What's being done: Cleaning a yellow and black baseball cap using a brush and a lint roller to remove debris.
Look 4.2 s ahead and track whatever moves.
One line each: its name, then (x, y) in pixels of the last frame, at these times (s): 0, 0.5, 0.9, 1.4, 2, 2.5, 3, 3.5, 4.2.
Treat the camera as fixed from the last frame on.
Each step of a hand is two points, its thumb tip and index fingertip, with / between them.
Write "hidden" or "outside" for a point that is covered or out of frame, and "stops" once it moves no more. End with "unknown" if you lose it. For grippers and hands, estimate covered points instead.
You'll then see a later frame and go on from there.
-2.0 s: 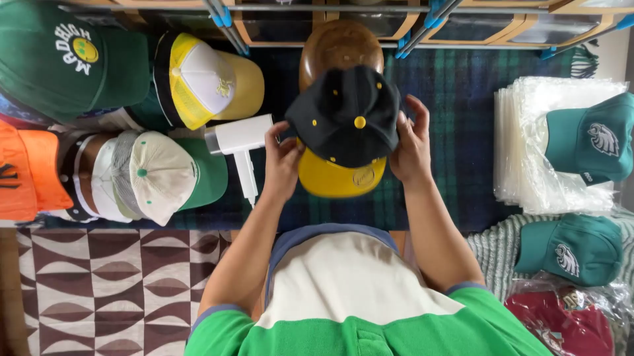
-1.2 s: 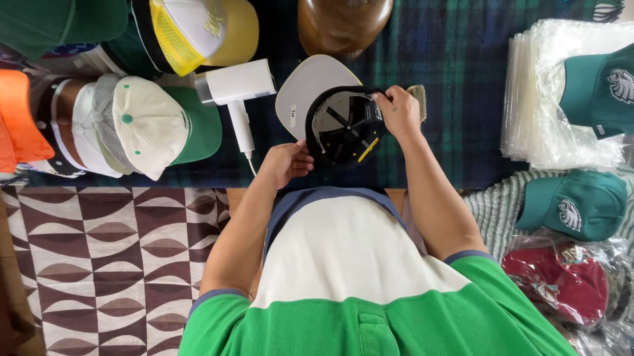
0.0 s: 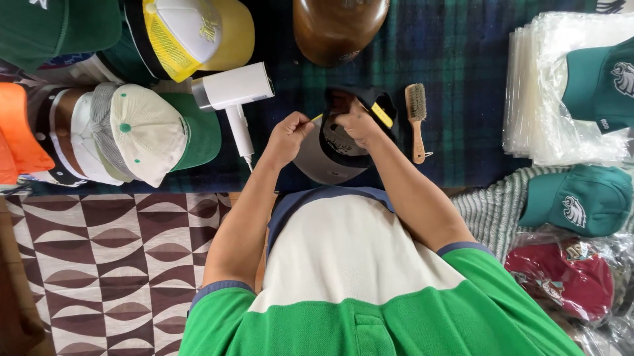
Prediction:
black and yellow baseball cap: (345, 133) (333, 132) (335, 135) (327, 135) (338, 130) (348, 128) (342, 131) (344, 130) (338, 135)
wooden brush: (417, 121) (417, 121) (417, 121) (417, 117) (417, 115) (322, 146) (336, 129) (313, 147) (331, 114)
white printed paper insert: (343, 144) (336, 134) (419, 46) (363, 49) (353, 59) stops
left hand: (312, 125)/(311, 128) (295, 118)/(295, 124) (302, 125)/(286, 106) (289, 159)/(277, 147) (299, 147)/(295, 137) (328, 157)/(319, 141) (323, 157)/(313, 141) (320, 159)/(312, 144) (318, 155)/(308, 141)
right hand: (320, 105)/(319, 106) (350, 140)/(351, 132) outside outside (406, 143)/(421, 131) (346, 155)/(347, 148) (354, 146)/(357, 144) (331, 157)/(335, 147) (351, 133)/(353, 124)

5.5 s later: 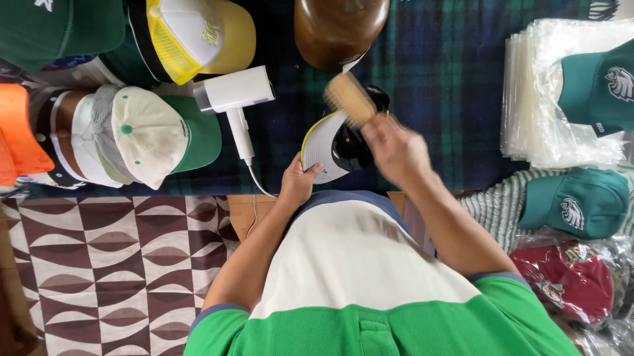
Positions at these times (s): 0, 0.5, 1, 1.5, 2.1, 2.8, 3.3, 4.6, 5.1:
black and yellow baseball cap: (340, 138) (340, 138) (349, 125) (343, 131) (349, 133) (345, 125) (346, 129) (339, 137) (351, 128)
wooden brush: (353, 101) (346, 97) (313, 160) (340, 114) (316, 123) (321, 130) (325, 138) (332, 99) (304, 139)
right hand: (362, 128)/(370, 128) (362, 125)/(364, 117) (335, 162)/(340, 155) (357, 136)/(360, 132) (343, 140)/(348, 137) (346, 145)/(351, 146) (347, 152)/(351, 144) (354, 124)/(354, 119) (328, 153)/(331, 151)

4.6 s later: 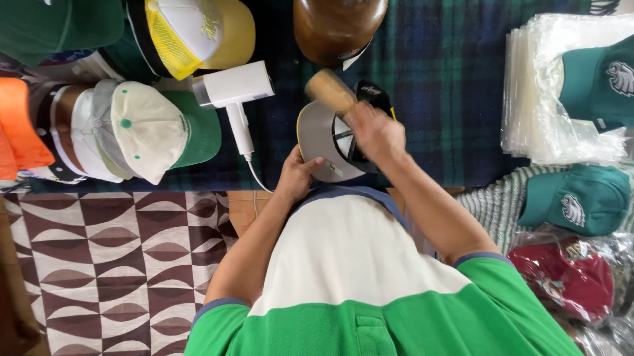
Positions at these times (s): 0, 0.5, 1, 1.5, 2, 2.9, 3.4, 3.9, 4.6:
black and yellow baseball cap: (340, 133) (352, 124) (338, 132) (338, 111) (321, 106) (321, 103) (326, 112) (339, 114) (341, 112)
wooden brush: (333, 94) (305, 135) (345, 100) (386, 81) (337, 147) (349, 148) (345, 134) (355, 122) (337, 131)
left hand: (324, 160)/(317, 146) (328, 161)/(319, 148) (326, 167)/(317, 149) (316, 124)/(313, 120) (300, 133)/(308, 130) (301, 132)/(308, 127) (324, 161)/(315, 145) (326, 159)/(320, 149) (322, 156)/(318, 148)
right hand: (355, 119)/(354, 114) (329, 148)/(331, 147) (355, 125)/(360, 118) (393, 111)/(398, 99) (351, 163)/(358, 157) (364, 161)/(370, 159) (353, 157)/(361, 150) (362, 145)/(367, 124) (351, 149)/(346, 133)

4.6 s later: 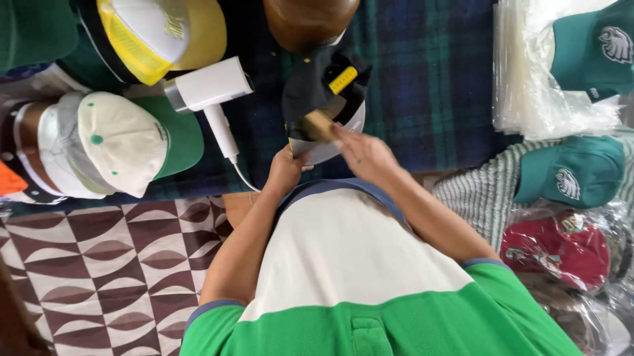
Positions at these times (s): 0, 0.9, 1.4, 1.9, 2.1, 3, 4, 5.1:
black and yellow baseball cap: (325, 104) (321, 108) (323, 109) (321, 108) (322, 114) (321, 109) (304, 100) (303, 107)
wooden brush: (321, 126) (326, 116) (312, 128) (323, 119) (337, 104) (344, 101) (324, 152) (334, 116)
left hand: (309, 152)/(305, 143) (317, 155)/(316, 146) (316, 158)/(315, 151) (312, 156)/(312, 149) (314, 159)/(315, 151) (308, 152)/(304, 142) (279, 122)/(286, 125) (292, 156)/(291, 144)
right hand: (338, 143)/(331, 127) (346, 131)/(350, 124) (331, 140)/(325, 127) (342, 135)/(340, 128) (345, 124)/(346, 115) (363, 128)/(359, 108) (347, 170)/(347, 153) (350, 142)/(347, 126)

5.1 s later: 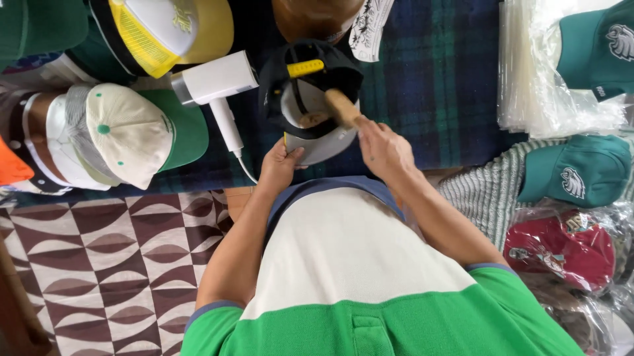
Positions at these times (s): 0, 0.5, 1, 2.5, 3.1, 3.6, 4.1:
black and yellow baseball cap: (312, 101) (327, 107) (317, 113) (321, 87) (318, 91) (320, 95) (322, 100)
wooden brush: (344, 109) (323, 115) (338, 107) (332, 109) (327, 104) (351, 99) (338, 122)
left hand: (300, 149)/(299, 138) (300, 147)/(294, 142) (297, 116)/(292, 108) (287, 105)/(285, 98) (289, 107)/(287, 109) (289, 109)/(287, 111) (290, 112)/(288, 116)
right hand: (359, 135)/(357, 119) (340, 142)/(335, 130) (354, 136)/(353, 119) (350, 135)/(348, 120) (345, 134)/(342, 116) (360, 129)/(361, 119) (355, 142)/(354, 133)

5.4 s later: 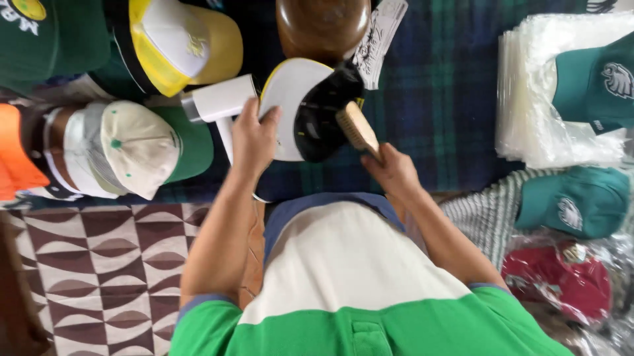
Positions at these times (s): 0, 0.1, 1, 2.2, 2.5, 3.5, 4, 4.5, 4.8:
black and yellow baseball cap: (309, 109) (300, 107) (304, 109) (325, 110) (321, 113) (327, 108) (317, 91) (308, 122) (309, 133)
wooden brush: (359, 130) (378, 113) (324, 121) (325, 162) (321, 165) (338, 126) (371, 108) (339, 110) (342, 123)
left hand: (277, 108)/(268, 111) (279, 100)/(269, 100) (281, 76)/(276, 89) (302, 77)/(302, 85) (297, 80)/(297, 88) (297, 81)/(300, 87) (265, 99)/(258, 95) (281, 136)/(253, 110) (293, 129)/(289, 111)
right hand: (363, 160)/(382, 159) (373, 143)/(385, 147) (350, 141)/(343, 119) (359, 170)/(341, 152) (346, 175)/(328, 161) (362, 159)/(348, 138) (379, 139)/(386, 117) (358, 134)/(354, 115) (356, 142)/(357, 126)

